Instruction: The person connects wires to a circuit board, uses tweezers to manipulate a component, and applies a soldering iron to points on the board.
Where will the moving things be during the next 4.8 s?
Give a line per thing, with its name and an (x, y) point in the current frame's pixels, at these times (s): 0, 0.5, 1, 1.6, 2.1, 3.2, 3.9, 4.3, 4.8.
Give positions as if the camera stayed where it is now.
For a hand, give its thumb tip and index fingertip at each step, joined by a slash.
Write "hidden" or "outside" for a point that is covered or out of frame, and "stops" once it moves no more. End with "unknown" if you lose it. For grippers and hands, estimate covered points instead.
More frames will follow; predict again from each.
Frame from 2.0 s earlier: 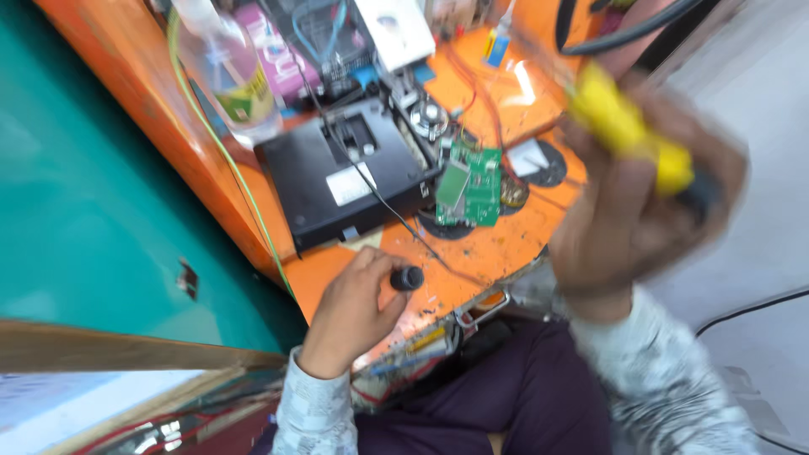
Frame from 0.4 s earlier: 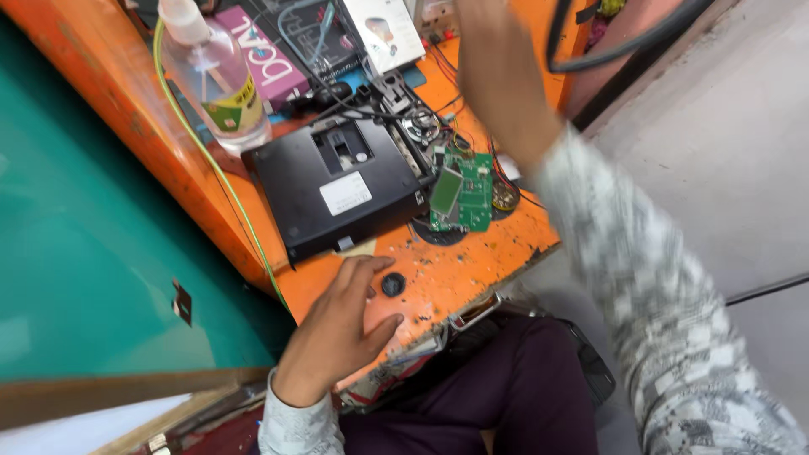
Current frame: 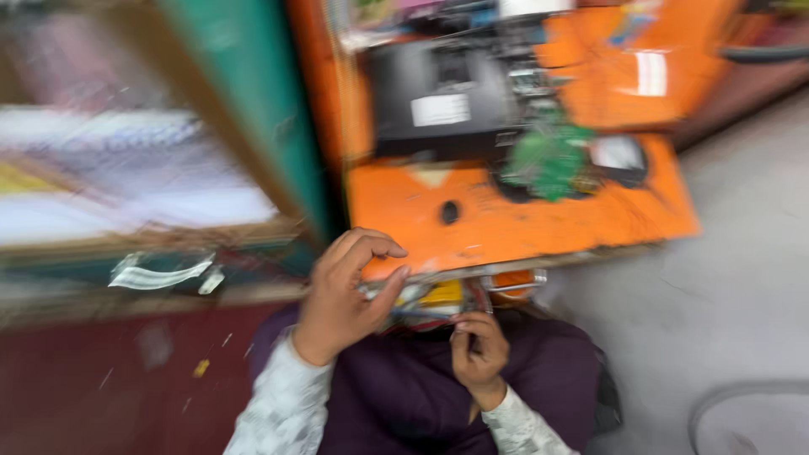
red multi-connector charging cable: (259, 263) (204, 294) (340, 402) (406, 404) (416, 420) (446, 377) (469, 380) (514, 286) (534, 261)
left hand: (395, 276)/(388, 255) (273, 301)/(254, 308) (361, 395)/(378, 372) (358, 441)/(373, 400) (434, 364)/(446, 328) (424, 361)/(447, 304) (419, 338)/(412, 300) (488, 222)/(478, 206) (516, 192)/(512, 176)
right hand: (457, 323)/(460, 319) (391, 336)/(390, 329) (401, 327)/(376, 339) (498, 312)/(489, 307) outside/(392, 440) (438, 378)/(455, 359) (584, 291)/(585, 283) (539, 227)/(545, 220) (539, 216)/(546, 210)

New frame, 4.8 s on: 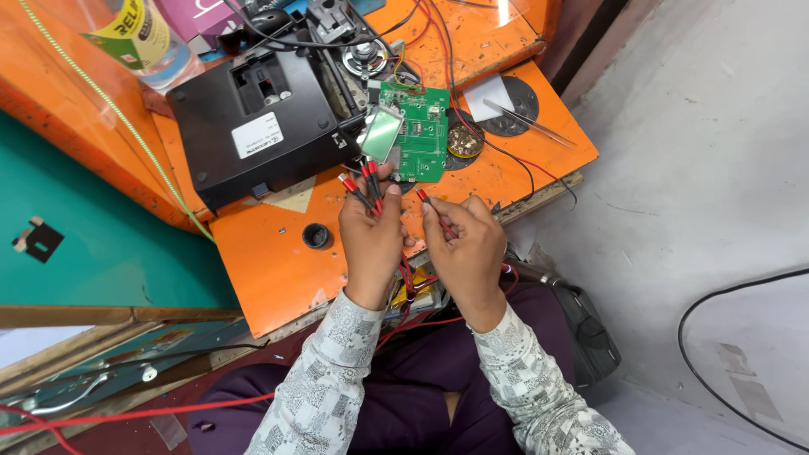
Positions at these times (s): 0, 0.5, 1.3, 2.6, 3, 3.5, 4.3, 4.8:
red multi-connector charging cable: (407, 272) (415, 276) (411, 277) (414, 286) (417, 293) (419, 292) (421, 283) (429, 266)
left hand: (396, 188)/(391, 170) (414, 185)/(407, 167) (412, 180)/(411, 166) (413, 179)/(412, 167) (414, 177)/(414, 166) (411, 178)/(412, 169) (411, 181)/(412, 168) (406, 202)/(388, 194)
right hand: (426, 208)/(433, 199) (428, 205)/(436, 194) (426, 207)/(434, 197) (427, 206)/(431, 207) (427, 204)/(430, 204) (426, 207)/(429, 200) (423, 210)/(438, 187) (432, 175)/(442, 137)

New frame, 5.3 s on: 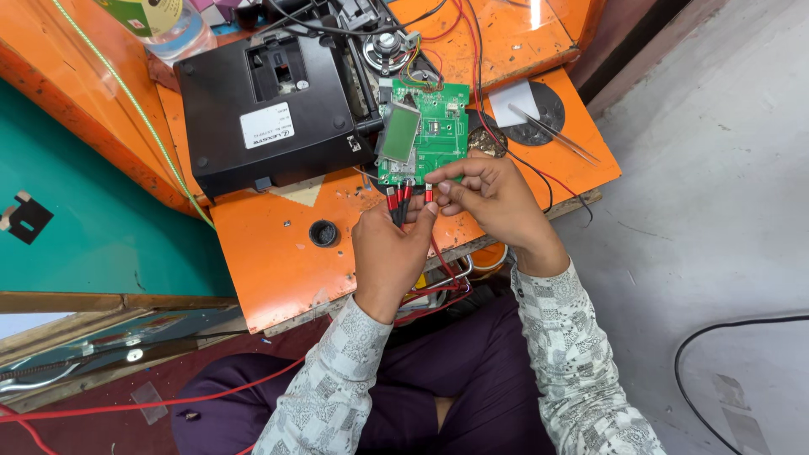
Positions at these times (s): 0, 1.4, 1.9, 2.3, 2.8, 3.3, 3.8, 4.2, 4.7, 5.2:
right hand: (442, 187)/(429, 179) (461, 162)/(475, 140) (432, 176)/(428, 166) (432, 178)/(427, 169) (430, 178)/(425, 167) (437, 166)/(425, 166) (436, 179)/(429, 167) (438, 177)/(430, 166) (447, 174)/(433, 168) (449, 166)/(436, 165)

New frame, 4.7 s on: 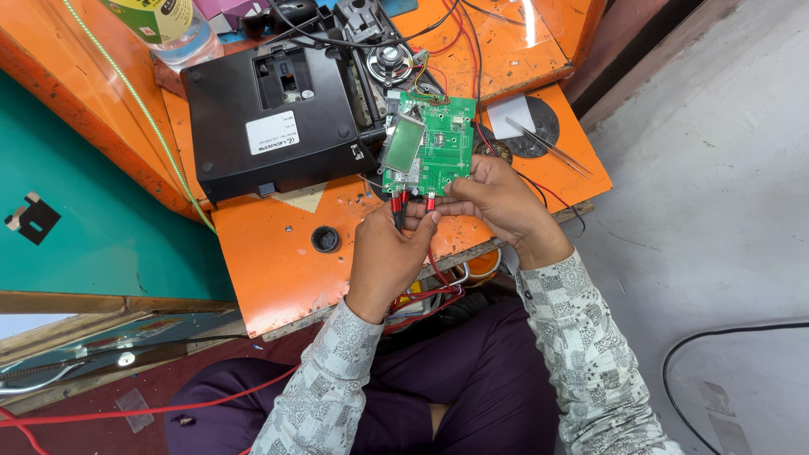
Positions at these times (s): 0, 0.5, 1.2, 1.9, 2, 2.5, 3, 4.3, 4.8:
red multi-connector charging cable: (436, 288) (437, 287) (436, 287) (424, 290) (422, 290) (408, 301) (399, 307) (400, 311) (410, 307)
left hand: (436, 215)/(428, 214) (436, 214)/(429, 214) (437, 213)/(429, 215) (374, 203)/(401, 193) (375, 203)/(400, 189) (366, 204)/(397, 185) (370, 213)/(401, 194) (374, 223)/(394, 221) (377, 219)/(400, 219)
right hand: (449, 184)/(436, 178) (452, 177)/(439, 175) (450, 178)/(437, 172) (452, 167)/(437, 161) (452, 168)/(435, 162) (460, 160)/(446, 157) (463, 156)/(450, 151) (454, 172)/(452, 144) (457, 175)/(458, 143)

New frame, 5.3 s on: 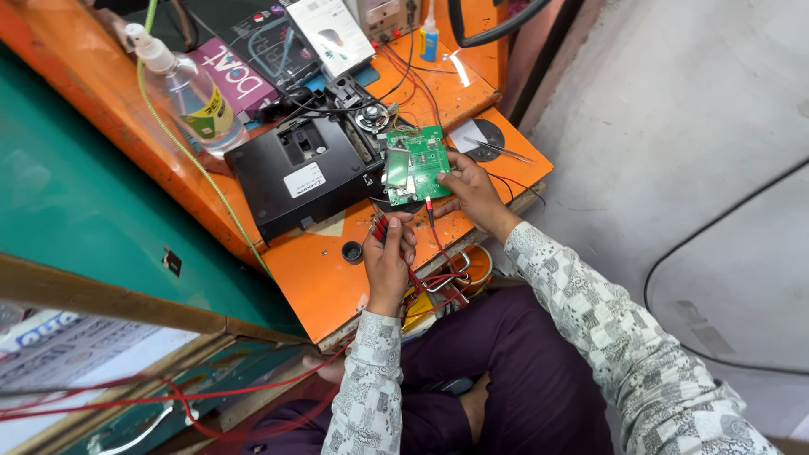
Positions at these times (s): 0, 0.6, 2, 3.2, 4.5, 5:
red multi-connector charging cable: (427, 278) (424, 276) (451, 301) (428, 268) stops
green circuit board with LCD: (418, 166) (410, 163) (416, 163) (407, 157) (413, 127) (390, 118)
black telephone housing with white label: (301, 172) (301, 172) (301, 172) (280, 166) (278, 183) (278, 183)
left hand: (393, 218)/(410, 220) (396, 250)/(395, 265) (459, 249)/(453, 233) (349, 152)/(352, 118) (398, 164)/(401, 140) (396, 146)/(382, 140)
right hand: (441, 173)/(434, 154) (439, 158)/(429, 156) (442, 173)/(436, 150) (440, 170)/(431, 148) (446, 160)/(437, 140) (446, 150)/(440, 128)

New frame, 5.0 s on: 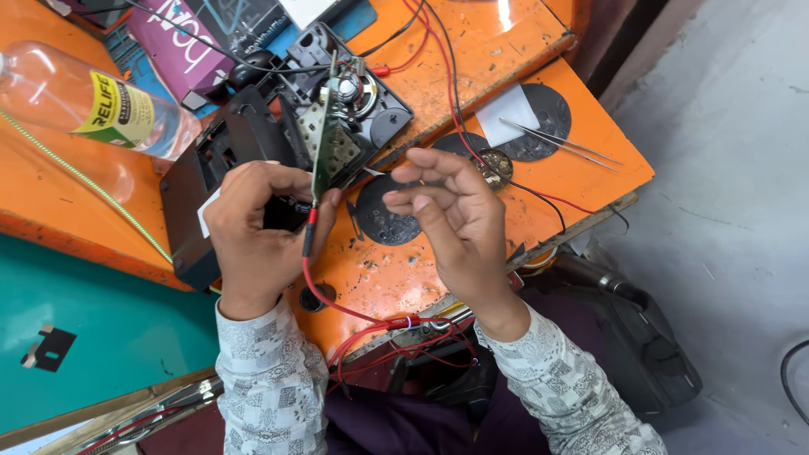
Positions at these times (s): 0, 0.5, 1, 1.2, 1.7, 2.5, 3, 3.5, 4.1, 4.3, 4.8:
green circuit board with LCD: (322, 145) (327, 134) (364, 152) (378, 173) (377, 186) (388, 188) (390, 189) (388, 187) (389, 188) (388, 186) (409, 197)
left hand: (335, 189)/(304, 187) (339, 191)/(304, 183) (356, 212)/(344, 199) (373, 233)/(367, 195) (355, 220)/(313, 152) (326, 200)/(320, 157) (325, 200)/(324, 162) (362, 210)/(335, 192) (364, 252)/(348, 241) (357, 235)/(347, 238) (361, 234)/(352, 243)
right hand: (419, 196)/(416, 155) (437, 183)/(431, 139) (433, 174)/(429, 137) (422, 180)/(441, 127) (427, 185)/(436, 138) (434, 188)/(434, 149) (435, 189)/(435, 151) (431, 186)/(435, 153) (409, 228)/(416, 168) (412, 237)/(413, 175) (436, 255)/(431, 209)

